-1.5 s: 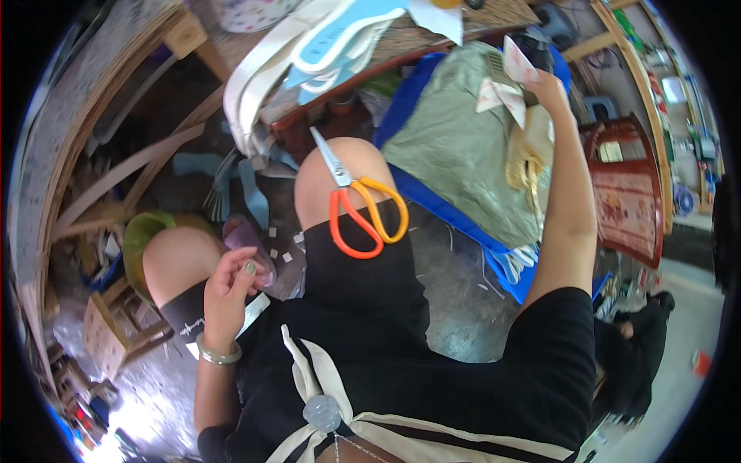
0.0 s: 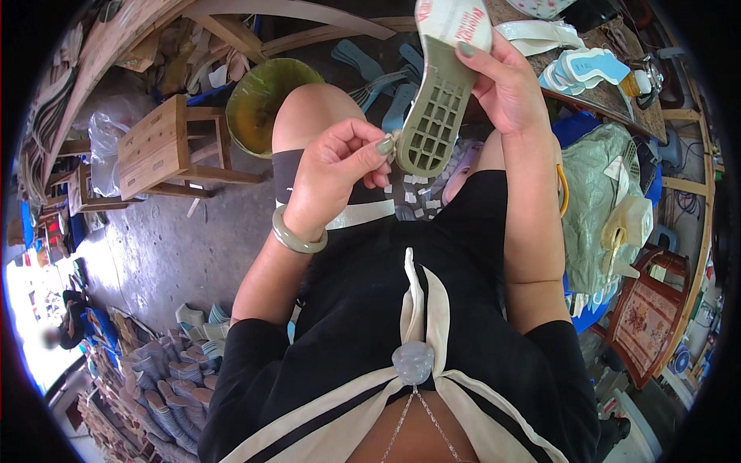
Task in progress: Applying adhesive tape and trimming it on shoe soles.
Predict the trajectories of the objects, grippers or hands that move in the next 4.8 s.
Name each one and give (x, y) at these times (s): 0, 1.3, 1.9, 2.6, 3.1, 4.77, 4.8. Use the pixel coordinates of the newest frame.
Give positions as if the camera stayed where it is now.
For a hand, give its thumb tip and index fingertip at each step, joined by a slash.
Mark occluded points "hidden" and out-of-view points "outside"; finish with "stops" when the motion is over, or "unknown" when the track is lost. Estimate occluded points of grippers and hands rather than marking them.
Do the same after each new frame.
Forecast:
light blue pointed shoe sole with grid underside: (445, 79) (247, 150) (311, 138) (312, 142) (321, 123) (349, 222) (353, 221)
white adhesive tape strip: (430, 101) (430, 101) (430, 101) (432, 96) (385, 59) (516, 274) (515, 272)
left hand: (379, 145)/(383, 146) (216, 127)/(277, 106) (286, 115)/(327, 102) (277, 135)/(325, 118) (301, 108)/(353, 88) (348, 221)/(378, 231) (347, 215)/(377, 229)
right hand: (465, 47)/(451, 24) (358, 222)/(350, 207) (404, 99)/(402, 104) (407, 106)/(411, 100) (379, 55)/(380, 23) (422, 231)/(393, 160) (420, 232)/(390, 168)

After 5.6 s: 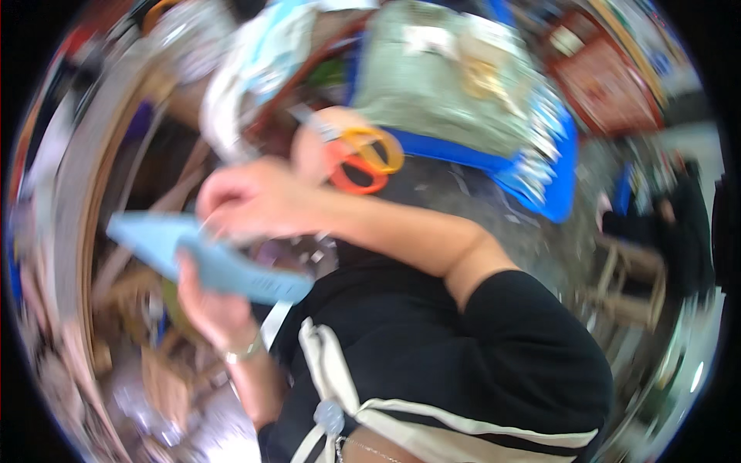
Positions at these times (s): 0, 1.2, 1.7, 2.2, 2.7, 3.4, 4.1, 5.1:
light blue pointed shoe sole with grid underside: (208, 257) (196, 291) (170, 306) (163, 321) (168, 308) (183, 287) (187, 276) (161, 318)
white adhesive tape strip: hidden (244, 275) (213, 278) (220, 295) (231, 284) (224, 273) (252, 237) (216, 262)
left hand: (182, 261)/(189, 233) (193, 302)/(192, 273) (182, 324)/(167, 246) (149, 336)/(159, 285) (158, 307)/(168, 278) (180, 282)/(191, 262) (183, 280)/(196, 250) (161, 325)/(152, 269)
right hand: (212, 230)/(213, 220) (224, 274)/(226, 260) (190, 281)/(182, 276) (213, 290)/(205, 285) (216, 279)/(213, 281) (239, 284)/(240, 281) (261, 221)/(262, 220) (201, 265)/(193, 260)

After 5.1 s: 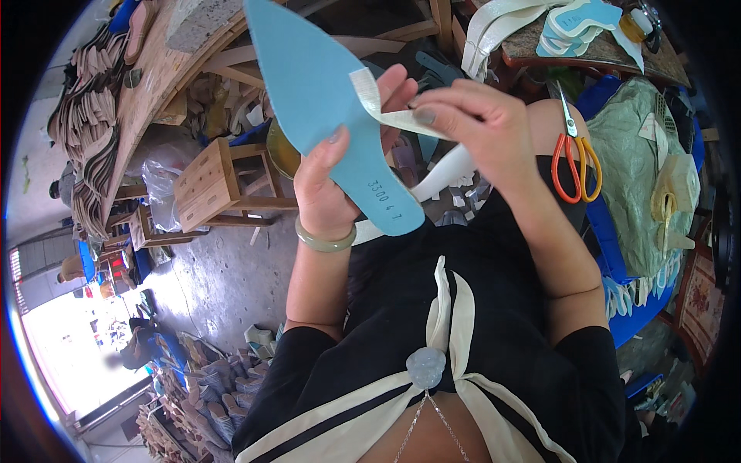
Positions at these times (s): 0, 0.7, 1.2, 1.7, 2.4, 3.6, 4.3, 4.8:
light blue pointed shoe sole with grid underside: (336, 118) (333, 118) (350, 115) (392, 123) (328, 118) (402, 127) (436, 152) (393, 137)
white adhesive tape strip: (434, 127) (410, 158) (395, 137) (428, 191) (404, 151) (436, 128) (441, 110) (355, 67)
left hand: (336, 123)/(370, 70) (323, 107)/(358, 92) (354, 124)/(391, 111) (398, 124)/(421, 108) (360, 121)/(377, 113) (415, 208)/(404, 154) (458, 156)/(454, 143) (353, 84)/(388, 64)
right hand: (425, 116)/(415, 104) (403, 140)/(392, 143) (402, 164)/(402, 154) (418, 120)/(416, 136) (430, 153)/(411, 143) (457, 140)/(465, 128) (489, 100)/(476, 75) (447, 126)/(442, 105)

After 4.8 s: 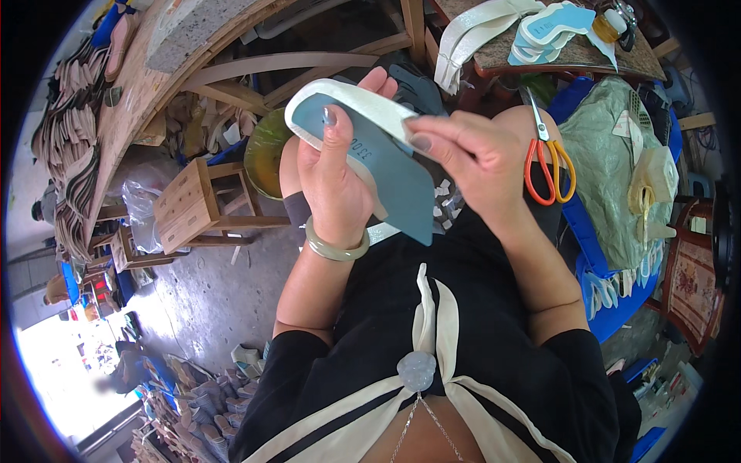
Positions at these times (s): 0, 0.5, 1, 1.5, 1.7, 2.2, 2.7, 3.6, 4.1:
light blue pointed shoe sole with grid underside: (368, 156) (370, 161) (360, 170) (360, 170) (362, 163) (421, 218) (362, 155) (369, 152) (417, 149)
white adhesive tape strip: (330, 88) (317, 98) (281, 119) (286, 112) (288, 114) (447, 281) (286, 120) (302, 105) (362, 66)
scissors with orange and yellow handles: (545, 152) (545, 152) (545, 152) (545, 152) (545, 152) (545, 152) (541, 151) (524, 163) (544, 148)
left hand: (329, 105)/(362, 83) (329, 149)/(370, 91) (313, 135)/(352, 127) (336, 136)/(360, 124) (404, 158)/(403, 136) (424, 192)/(439, 170) (370, 136)/(381, 126) (379, 133)/(398, 121) (442, 146)/(444, 144)
right hand: (420, 142)/(415, 122) (393, 167)/(392, 149) (426, 147)/(415, 144) (415, 166)/(408, 160) (417, 160)/(408, 155) (450, 157)/(440, 142) (543, 182)/(553, 145) (515, 182)/(530, 150) (550, 164)/(557, 158)

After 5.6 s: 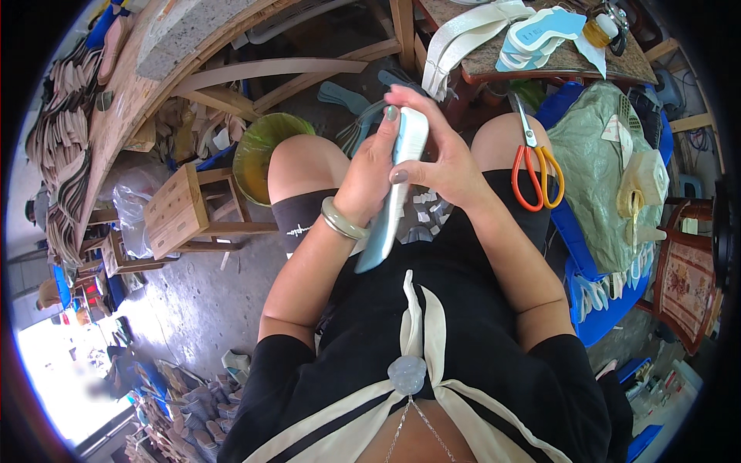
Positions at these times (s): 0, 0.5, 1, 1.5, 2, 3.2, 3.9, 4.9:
light blue pointed shoe sole with grid underside: (391, 185) (393, 193) (385, 199) (391, 176) (468, 153) (526, 39) (542, 28) (542, 28)
white adhesive tape strip: (413, 125) (417, 122) (414, 124) (417, 104) (510, 89) (507, 47) (514, 39) (514, 39)
white adhesive tape strip: (359, 243) (359, 243) (359, 243) (359, 243) (359, 243) (359, 243) (330, 254) (296, 224)
left hand: (384, 110)/(420, 148) (391, 112)/(430, 156) (381, 102)/(422, 155) (406, 82)/(428, 138) (472, 151)/(504, 168) (402, 163)/(411, 150) (326, 253)/(321, 243) (239, 208)/(232, 192)
right hand: (391, 166)/(397, 97) (422, 131)/(392, 123) (424, 127)/(386, 113) (429, 113)/(395, 106) (556, 107)/(488, 71) (536, 45)/(531, 28) (353, 250)/(341, 237) (392, 206)/(387, 207)

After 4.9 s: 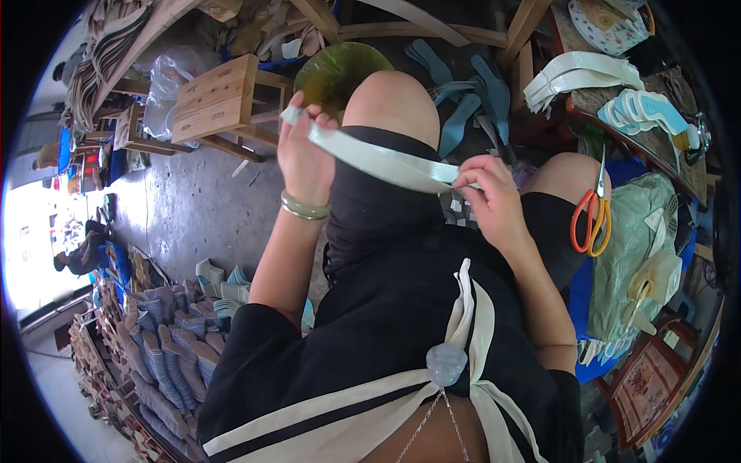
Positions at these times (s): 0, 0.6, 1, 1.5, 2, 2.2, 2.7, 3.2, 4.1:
white adhesive tape strip: (376, 155) (407, 194) (522, 209) (516, 189) (530, 196) (523, 202) (546, 208) (556, 152) (501, 164)
light blue pointed shoe sole with grid underside: (655, 220) (655, 220) (655, 220) (657, 218) (665, 238) (668, 239) (713, 212) (505, 158) (465, 113)
left hand: (303, 114)/(301, 95) (332, 136)/(372, 118) (474, 84)/(499, 84) (477, 101)/(489, 108) (504, 141)/(514, 110) (498, 147)/(516, 138) (533, 137)/(536, 140) (489, 183)/(524, 146) (488, 85)/(490, 39)
right hand: (467, 184)/(463, 182) (444, 217)/(443, 182) (660, 203)/(664, 199) (650, 231)/(658, 207) (672, 238)/(674, 222) (679, 244)/(682, 238) unknown

